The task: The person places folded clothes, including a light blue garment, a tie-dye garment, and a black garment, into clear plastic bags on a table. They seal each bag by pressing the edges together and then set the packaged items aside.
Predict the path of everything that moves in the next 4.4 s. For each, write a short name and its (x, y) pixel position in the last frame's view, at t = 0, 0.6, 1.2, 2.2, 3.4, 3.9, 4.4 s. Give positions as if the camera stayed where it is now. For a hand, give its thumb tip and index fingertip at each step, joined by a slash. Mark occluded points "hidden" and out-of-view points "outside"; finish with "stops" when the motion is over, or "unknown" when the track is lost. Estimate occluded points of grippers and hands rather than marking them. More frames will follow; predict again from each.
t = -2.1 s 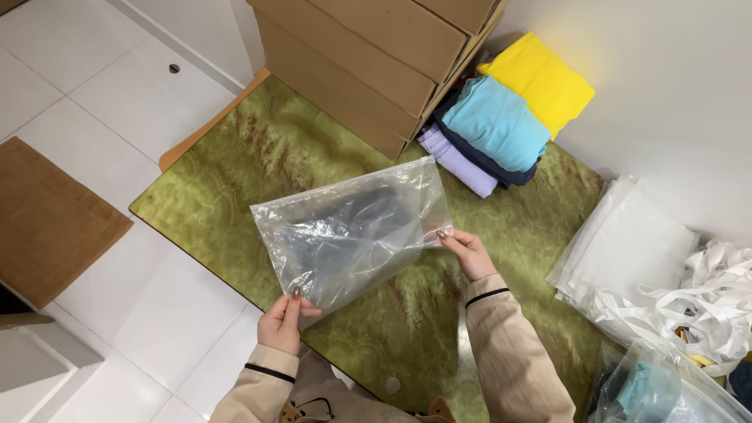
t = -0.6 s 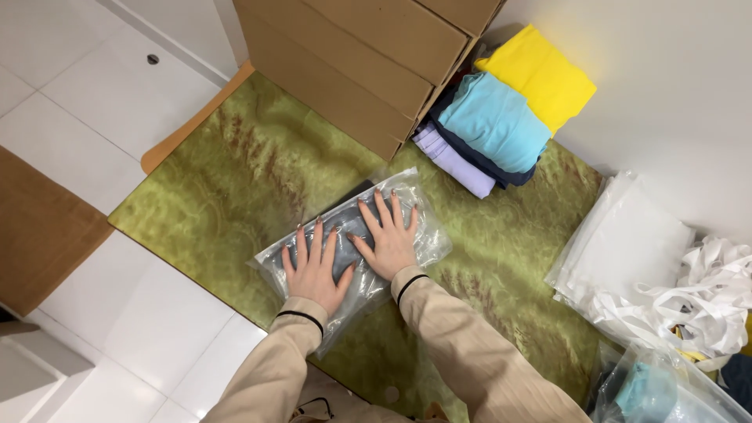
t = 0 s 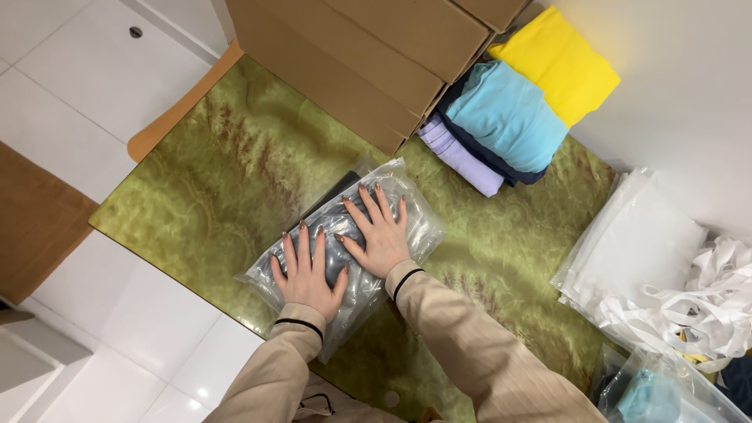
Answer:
clear bag with dark garment: (343, 247) (340, 250) (339, 250) (330, 253) (520, 353) (535, 363) (556, 310)
clear bag with tie-dye garment: (699, 407) (699, 407) (699, 407) (699, 407) (699, 407) outside outside
left hand: (345, 269)/(322, 232) (342, 267)/(319, 232) (342, 265)/(321, 234) (272, 284)/(262, 285) (463, 300)/(458, 296) (504, 320)/(488, 294) outside
right hand: (338, 238)/(344, 201) (334, 236)/(340, 199) (335, 236)/(343, 199) (383, 202)/(394, 193) (617, 422)/outside outside outside

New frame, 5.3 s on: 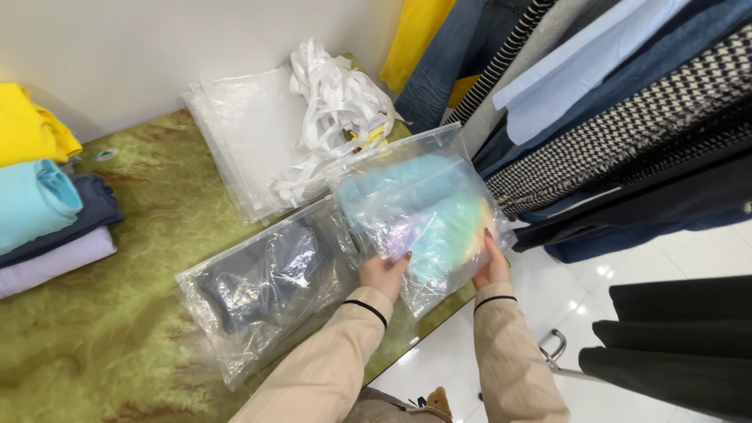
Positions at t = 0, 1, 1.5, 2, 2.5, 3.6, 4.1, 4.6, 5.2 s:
clear bag with tie-dye garment: (432, 237) (284, 286) (270, 283) (276, 286) (263, 302) (274, 302) stops
empty clear zip bag: hidden hidden hidden hidden hidden (241, 142) (167, 142) outside outside
left hand: (414, 259)/(405, 266) (239, 319)/(233, 329) (242, 299)/(196, 275) (257, 306)/(226, 280) (208, 318)/(171, 295) (155, 360)/(114, 347) (158, 359)/(118, 347) (120, 328)/(125, 316) (119, 308)/(164, 292)
right hand: (487, 230)/(482, 228) (333, 290)/(344, 288) (256, 258)/(260, 224) (258, 275)/(265, 242) (254, 266)/(266, 249) (250, 178)/(256, 182) (199, 112)/(204, 117) (20, 38)/(18, 40) outside

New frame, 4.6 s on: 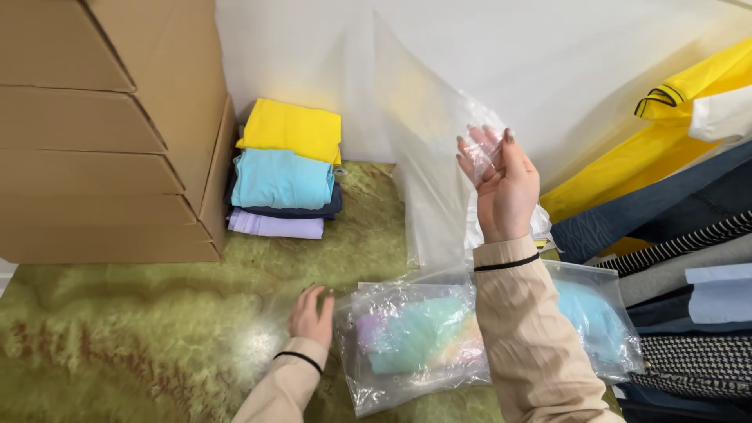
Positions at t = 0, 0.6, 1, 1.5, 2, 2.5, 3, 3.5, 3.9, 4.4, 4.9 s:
empty clear zip bag: (432, 159) (416, 155) (402, 224) (235, 361) (129, 372) (116, 367) (118, 367) (119, 367) stops
left hand: (329, 296)/(325, 288) (342, 282)/(352, 285) (328, 315)/(331, 315) (124, 402)/(125, 404) outside (270, 359)/(248, 370) (264, 363)/(257, 365) (264, 366)/(262, 370) (265, 368)/(261, 371) (269, 370)/(266, 369) (271, 373)/(268, 369)
right hand: (508, 135)/(485, 129) (551, 133)/(530, 115) (536, 204)/(530, 178) (386, 341)/(373, 339) outside (259, 404)/(269, 368) (265, 416)/(265, 363) (264, 415)/(271, 366) (265, 414)/(273, 364) (267, 411)/(274, 363) (270, 407)/(273, 360)

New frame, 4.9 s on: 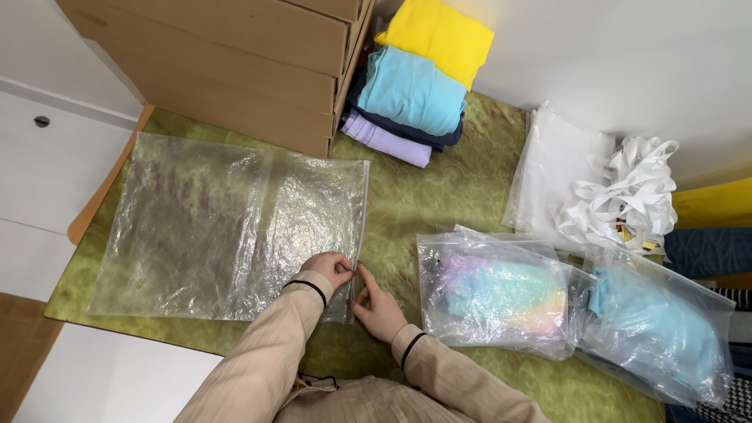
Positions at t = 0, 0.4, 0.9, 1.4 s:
left hand: (351, 277)/(347, 272) (351, 277)/(348, 272) (358, 262)/(348, 266) (345, 251)/(337, 261)
right hand: (351, 306)/(359, 267) (352, 306)/(361, 267) (359, 293)/(362, 263) (357, 269)/(351, 254)

